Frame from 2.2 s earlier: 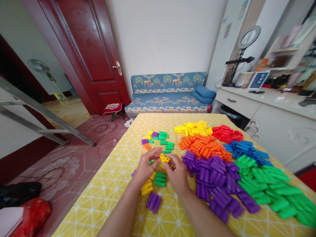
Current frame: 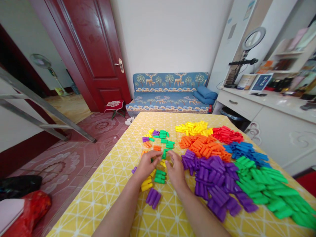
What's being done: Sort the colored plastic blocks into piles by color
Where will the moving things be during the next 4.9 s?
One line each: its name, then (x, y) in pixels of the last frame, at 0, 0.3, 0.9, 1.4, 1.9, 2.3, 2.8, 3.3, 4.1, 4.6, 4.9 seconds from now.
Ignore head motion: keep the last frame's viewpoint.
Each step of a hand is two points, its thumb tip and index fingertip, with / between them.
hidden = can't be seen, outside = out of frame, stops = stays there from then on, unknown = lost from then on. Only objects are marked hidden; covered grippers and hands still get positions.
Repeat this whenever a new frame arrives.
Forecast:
green plastic block: (170, 145) (170, 145) (172, 145) (164, 146) (168, 154) (170, 156) (263, 164) hidden hidden hidden hidden
green plastic block: hidden hidden hidden (160, 147) (162, 155) (160, 154) (160, 153) (160, 151) stops
left hand: (161, 158)/(164, 154) (160, 146)/(162, 145) (168, 148)/(176, 145) (165, 150)/(167, 141) (168, 156)/(171, 148) (166, 155)/(168, 150) (166, 154)/(167, 149) (163, 154)/(166, 146) (162, 150)/(163, 145) stops
right hand: (168, 163)/(167, 152) (169, 162)/(168, 153) (169, 162)/(167, 153) (168, 160)/(170, 149) (169, 157)/(168, 154) (170, 159)/(170, 156) (255, 161)/(253, 157) (220, 157)/(214, 154) (166, 170)/(162, 164) (170, 167)/(164, 163) (169, 173)/(161, 165)

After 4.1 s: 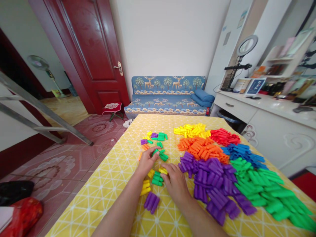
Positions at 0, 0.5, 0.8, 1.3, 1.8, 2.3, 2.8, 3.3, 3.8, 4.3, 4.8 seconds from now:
yellow plastic block: (163, 170) (164, 170) (163, 172) (162, 167) (162, 165) (180, 146) (197, 127) hidden hidden hidden hidden
green plastic block: (157, 152) (157, 152) (157, 152) (157, 152) (157, 152) (157, 151) (157, 151) (157, 151) (161, 155) (162, 159) (164, 161)
left hand: (160, 152)/(161, 148) (161, 152)/(161, 148) (160, 153)/(161, 148) (160, 152)/(161, 148) (160, 152)/(160, 147) (161, 152)/(160, 148) (160, 152)/(160, 148) (159, 154)/(161, 147) (159, 160)/(164, 149) (165, 160)/(168, 158) (144, 144)/(143, 137)
right hand: (164, 173)/(160, 166) (168, 170)/(162, 165) (167, 176)/(159, 167) (166, 166)/(164, 167) (166, 166)/(163, 164) (183, 149)/(181, 145) (198, 128)/(197, 126) (190, 130)/(187, 125) (163, 166)/(164, 154) (164, 162)/(164, 152) (163, 164)/(163, 160)

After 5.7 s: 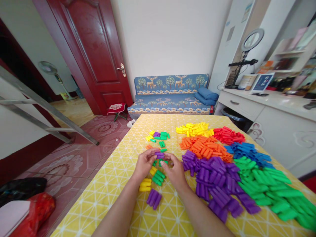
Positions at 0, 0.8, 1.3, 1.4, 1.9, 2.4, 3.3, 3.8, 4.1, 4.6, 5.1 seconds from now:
green plastic block: (163, 163) (162, 167) (161, 170) stops
purple plastic block: (159, 155) (162, 162) (165, 164) (172, 161) hidden hidden hidden hidden hidden hidden hidden
green three-tube block: (159, 178) (159, 178) (159, 178) (159, 178) (159, 178) (159, 177) (166, 165) (165, 160) stops
left hand: (159, 157)/(160, 151) (159, 161)/(164, 160) (157, 157)/(160, 156) (157, 157)/(160, 156) (148, 160)/(148, 157) (151, 165)/(154, 157) (156, 161)/(159, 156) (160, 167)/(163, 158) (158, 164)/(162, 158) (163, 165)/(165, 160) (163, 163)/(164, 160)
right hand: (163, 163)/(163, 154) (161, 166)/(162, 156) (168, 166)/(163, 161) (175, 166)/(169, 161) (199, 177)/(194, 175) (161, 184)/(156, 172) (164, 168)/(162, 159) (165, 161)/(164, 157) (167, 160)/(164, 158) (166, 160)/(163, 158) (165, 162)/(164, 158)

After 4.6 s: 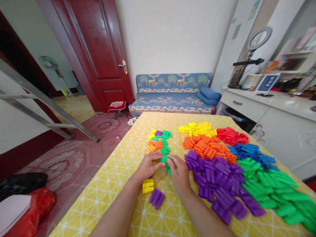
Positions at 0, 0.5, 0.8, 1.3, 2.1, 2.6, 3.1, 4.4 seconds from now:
green plastic block: (169, 170) (169, 170) (169, 170) (169, 170) (169, 170) (168, 169) (169, 160) (168, 161)
green three-tube block: (166, 160) (166, 158) (167, 159) (185, 154) hidden hidden hidden hidden
right hand: (169, 159)/(166, 157) (167, 161)/(167, 157) (168, 161)/(167, 157) (189, 156)/(189, 151) (256, 156)/(254, 155) (166, 170)/(163, 158) (167, 162)/(167, 155) (163, 166)/(164, 155)

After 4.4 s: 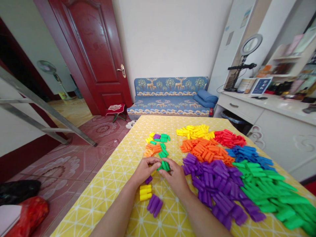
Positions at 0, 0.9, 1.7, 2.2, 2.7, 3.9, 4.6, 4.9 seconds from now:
green plastic block: (165, 166) (185, 157) hidden hidden hidden hidden hidden hidden
green plastic block: (164, 138) (164, 138) (164, 138) (164, 138) (164, 138) hidden (159, 165) (156, 163)
left hand: (161, 165)/(163, 163) (161, 165)/(161, 161) (161, 165)/(161, 161) (161, 167)/(161, 162) (148, 153)/(150, 152) (167, 146)/(170, 145) (167, 169)/(167, 162) (163, 163)/(162, 156)
right hand: (161, 170)/(162, 159) (181, 161)/(184, 148) unknown

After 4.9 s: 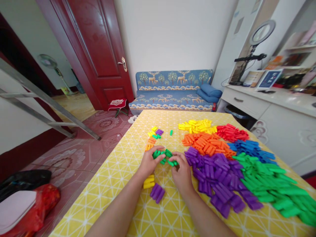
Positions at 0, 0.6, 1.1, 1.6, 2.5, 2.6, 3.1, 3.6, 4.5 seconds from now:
green plastic block: hidden (168, 165) (169, 166) (169, 166) (183, 160) (213, 153) (274, 171) hidden hidden
small green plastic block: (173, 163) (178, 155) stops
left hand: (165, 155)/(164, 149) (160, 150)/(159, 146) (161, 150)/(159, 146) (161, 150)/(159, 146) (161, 150)/(158, 146) (160, 150)/(158, 146) (160, 149)/(159, 146) (155, 153)/(158, 143) (164, 158)/(164, 152)
right hand: (175, 167)/(170, 162) (170, 168)/(164, 158) (171, 169)/(165, 159) (169, 168)/(165, 160) (182, 163)/(181, 155) (209, 156)/(211, 148) (262, 164)/(267, 165) (190, 162)/(185, 153) (164, 162)/(166, 162)

